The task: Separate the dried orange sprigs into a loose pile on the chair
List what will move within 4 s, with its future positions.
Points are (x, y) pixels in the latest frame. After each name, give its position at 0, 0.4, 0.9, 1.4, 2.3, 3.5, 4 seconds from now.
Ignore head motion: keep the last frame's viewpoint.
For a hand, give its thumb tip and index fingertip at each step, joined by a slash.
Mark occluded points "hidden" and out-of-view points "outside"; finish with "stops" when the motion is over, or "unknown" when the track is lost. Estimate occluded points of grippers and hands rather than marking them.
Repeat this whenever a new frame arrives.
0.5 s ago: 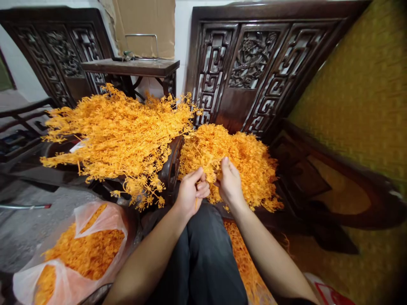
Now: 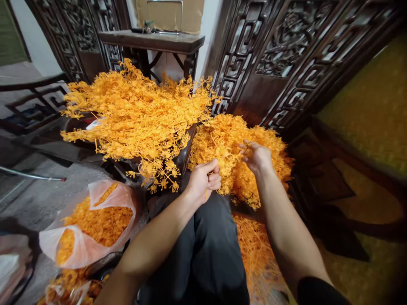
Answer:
dried orange sprig: (224, 155) (223, 157) (229, 153) (230, 158) (230, 161) (232, 158) (237, 160)
left hand: (218, 156)/(215, 170) (214, 152)/(213, 165) (226, 158)/(226, 167) (219, 159)/(218, 168) (218, 160)/(214, 170) (226, 158)/(224, 167) (229, 155)/(226, 165)
right hand: (246, 137)/(245, 141) (249, 151)/(225, 150) (247, 135)/(235, 146) (261, 132)/(254, 143) (259, 141)/(258, 147) (237, 161)/(239, 164) (239, 163)/(234, 161)

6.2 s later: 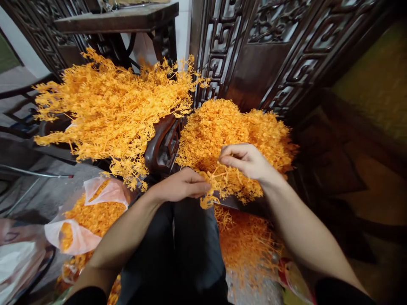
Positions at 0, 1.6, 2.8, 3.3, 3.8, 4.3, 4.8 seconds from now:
dried orange sprig: (218, 180) (217, 163) (218, 165) (203, 172) (204, 165) (189, 155) (175, 152)
left hand: (215, 191)/(193, 199) (214, 157)/(204, 174) (212, 161)/(207, 177) (200, 176)/(195, 180) (189, 179)/(187, 190) (182, 156)/(180, 171) (169, 152)/(169, 167)
right hand: (216, 159)/(221, 163) (214, 164)/(217, 167) (222, 151)/(223, 166) (207, 163)/(212, 167) (230, 147)/(236, 149) (193, 164)/(196, 165) (242, 156)/(244, 153)

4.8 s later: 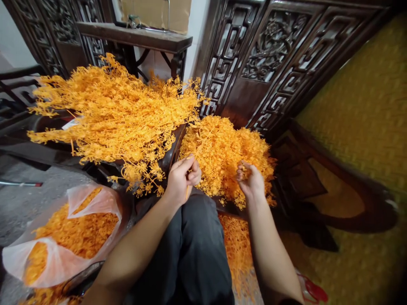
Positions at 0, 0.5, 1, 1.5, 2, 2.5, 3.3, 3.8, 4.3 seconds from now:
dried orange sprig: (202, 157) (201, 154) (201, 155) (224, 183) (227, 185) (232, 184) (339, 229) (254, 237) (279, 265)
left hand: (197, 156)/(195, 170) (198, 155)/(198, 169) (200, 157)/(203, 167) (226, 177)/(224, 183) (220, 183)/(221, 195) (226, 184)/(229, 184) (222, 194)/(222, 175) (219, 200)/(219, 173) (203, 213)/(212, 185)
right hand: (244, 164)/(244, 163) (275, 157)/(255, 153) (294, 159)/(273, 148) (224, 177)/(222, 174) (221, 182)/(221, 174) (240, 178)/(229, 174) (341, 234)/(328, 236) (250, 221)/(248, 229) (270, 255)/(295, 262)

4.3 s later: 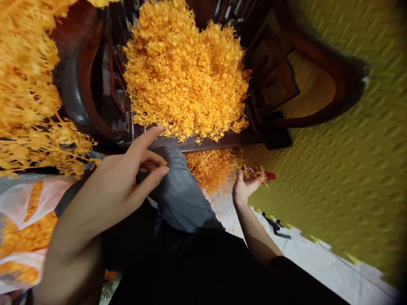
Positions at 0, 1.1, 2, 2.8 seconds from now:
dried orange sprig: (54, 147) (43, 150) (72, 232) (99, 272)
left hand: (166, 175)/(168, 132) outside outside unknown
right hand: (242, 169)/(260, 166) (198, 173)/(197, 162) (1, 126)/(3, 123) unknown

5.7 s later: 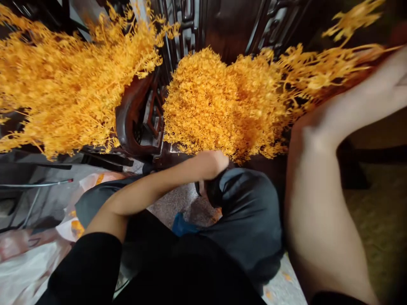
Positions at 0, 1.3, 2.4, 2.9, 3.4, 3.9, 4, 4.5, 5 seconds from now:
dried orange sprig: hidden (206, 118) (207, 147) (216, 156) (210, 135) (182, 116) (184, 120) (189, 128) (187, 151)
left hand: (216, 170)/(219, 168) (195, 85)/(193, 102) (174, 150)/(161, 148) (166, 160)/(163, 164) (174, 131)/(165, 143) (175, 113)/(182, 113) (181, 119)/(186, 112) (187, 127)/(186, 93) (165, 103)/(172, 107)

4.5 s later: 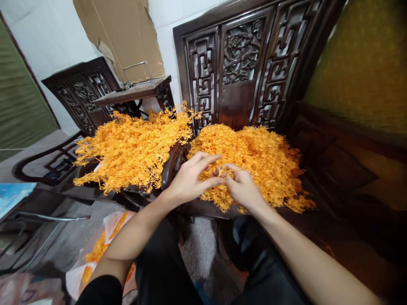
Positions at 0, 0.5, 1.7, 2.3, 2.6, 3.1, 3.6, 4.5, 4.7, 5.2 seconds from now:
dried orange sprig: (223, 180) (222, 197) (232, 203) (230, 197) (224, 193) (221, 190) (220, 192) (224, 171) (223, 172) (228, 176)
left hand: (224, 180)/(221, 159) (210, 165)/(211, 165) (229, 211)/(213, 202) (213, 193)/(208, 191) (210, 191)/(205, 189) (212, 189)/(203, 194) (210, 192)/(203, 194) (211, 172)/(206, 176) (209, 171)/(205, 172) (219, 176)/(210, 180)
right hand: (217, 170)/(215, 174) (209, 196)/(207, 198) (221, 203)/(222, 207) (223, 198)/(215, 182) (216, 189)/(215, 189) (222, 176)/(220, 179) (211, 188)/(208, 183) (235, 147)/(243, 135) (223, 161)/(224, 143) (219, 151)/(229, 162)

